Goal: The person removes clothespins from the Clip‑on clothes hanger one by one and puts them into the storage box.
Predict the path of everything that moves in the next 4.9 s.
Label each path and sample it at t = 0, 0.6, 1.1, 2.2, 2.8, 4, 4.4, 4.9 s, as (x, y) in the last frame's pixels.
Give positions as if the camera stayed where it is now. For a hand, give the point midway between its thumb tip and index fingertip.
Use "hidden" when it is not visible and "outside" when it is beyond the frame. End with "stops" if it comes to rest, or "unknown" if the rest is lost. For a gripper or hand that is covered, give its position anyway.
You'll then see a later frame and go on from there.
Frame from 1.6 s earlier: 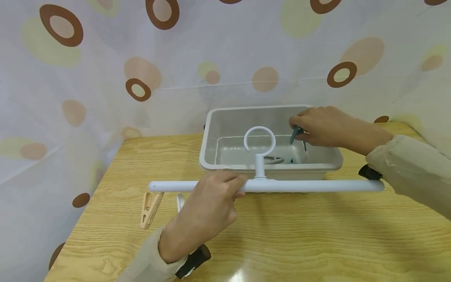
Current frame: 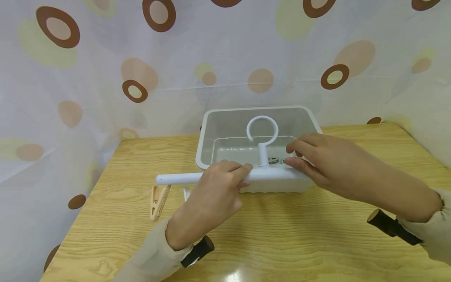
white clip-on clothes hanger: (264, 172) (267, 168) (266, 169) (281, 162) (280, 160) (269, 168) stops
pink clothespin: hidden hidden hidden (226, 180) (235, 182) (224, 187) (223, 190) (226, 191)
left hand: (254, 174) (257, 172) (254, 172) (228, 195) (243, 178) (232, 185) (232, 191) (234, 195)
right hand: (290, 160) (281, 170) (285, 173) (299, 167) (299, 169) (286, 176) stops

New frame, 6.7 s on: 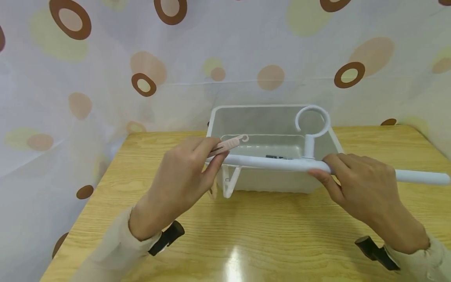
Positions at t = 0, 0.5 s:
pink clothespin: (225, 146) (226, 132)
left hand: (227, 153) (229, 140)

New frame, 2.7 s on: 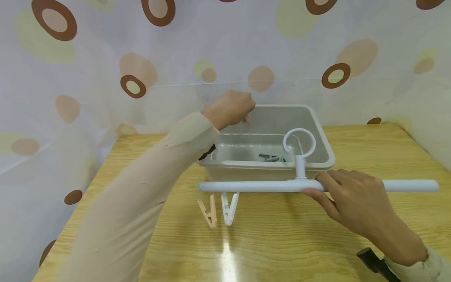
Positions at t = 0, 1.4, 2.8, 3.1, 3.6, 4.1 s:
white clip-on clothes hanger: (300, 185) (302, 185) (318, 178) (314, 169) (313, 162) (308, 165)
pink clothespin: (247, 119) (252, 161) stops
white clothespin: (229, 209) (229, 209) (229, 209) (229, 209) (226, 178) (230, 191)
grey plastic storage box: (262, 147) (261, 149) (260, 163) stops
left hand: (247, 117) (262, 143) (238, 125) (214, 152) (226, 193) (238, 188)
right hand: (318, 190) (321, 190) (338, 183) (334, 176) (330, 170) (325, 171)

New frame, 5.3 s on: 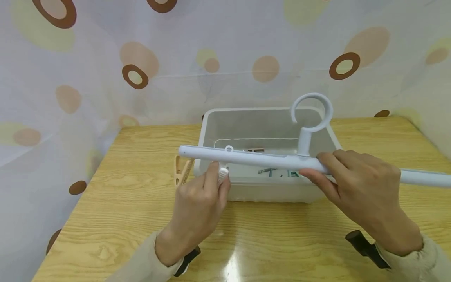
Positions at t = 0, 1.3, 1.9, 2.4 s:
white clip-on clothes hanger: (302, 162) (310, 160) (315, 167) (321, 182)
white clothespin: (223, 173) (212, 183) (203, 146) (231, 122)
left hand: (228, 171) (222, 187) (217, 153) (236, 131)
right hand: (316, 169) (324, 164) (331, 173) (337, 185)

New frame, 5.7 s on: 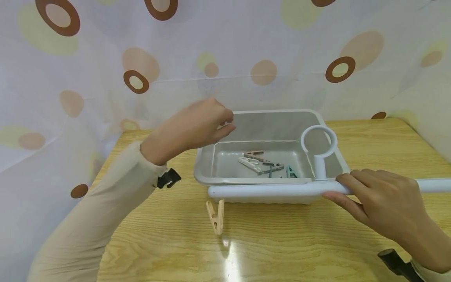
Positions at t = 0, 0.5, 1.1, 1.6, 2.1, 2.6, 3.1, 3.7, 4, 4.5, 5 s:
white clip-on clothes hanger: (321, 187) (323, 186) (323, 181) (324, 176) (318, 179) (321, 175) (322, 177) (331, 172) (332, 176) (336, 183) (337, 186)
pale orange clothespin: (216, 218) (216, 218) (216, 218) (211, 206) (205, 189) (202, 195) (201, 203) (187, 194) (185, 182) (208, 166) (221, 149)
left hand: (234, 131) (215, 154) (214, 182) (225, 197) (216, 183) (216, 190) (212, 203) (199, 193) (198, 179) (215, 161) (228, 152)
right hand: (339, 191) (341, 189) (339, 183) (340, 180) (339, 184) (336, 177) (337, 179) (346, 175) (347, 178) (352, 187) (354, 190)

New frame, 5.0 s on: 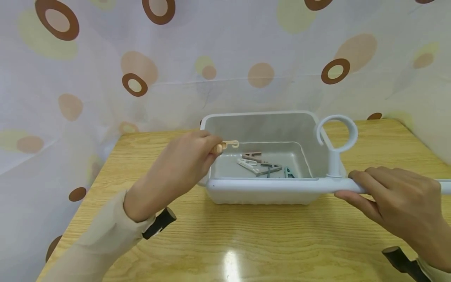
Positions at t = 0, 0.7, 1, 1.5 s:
white clip-on clothes hanger: (334, 184) (329, 187) (326, 189) (326, 193)
pale orange clothespin: (219, 147) (236, 130) (242, 123) (252, 116)
left hand: (226, 152) (236, 137) (236, 127) (247, 119)
right hand: (350, 187) (345, 190) (342, 190) (341, 192)

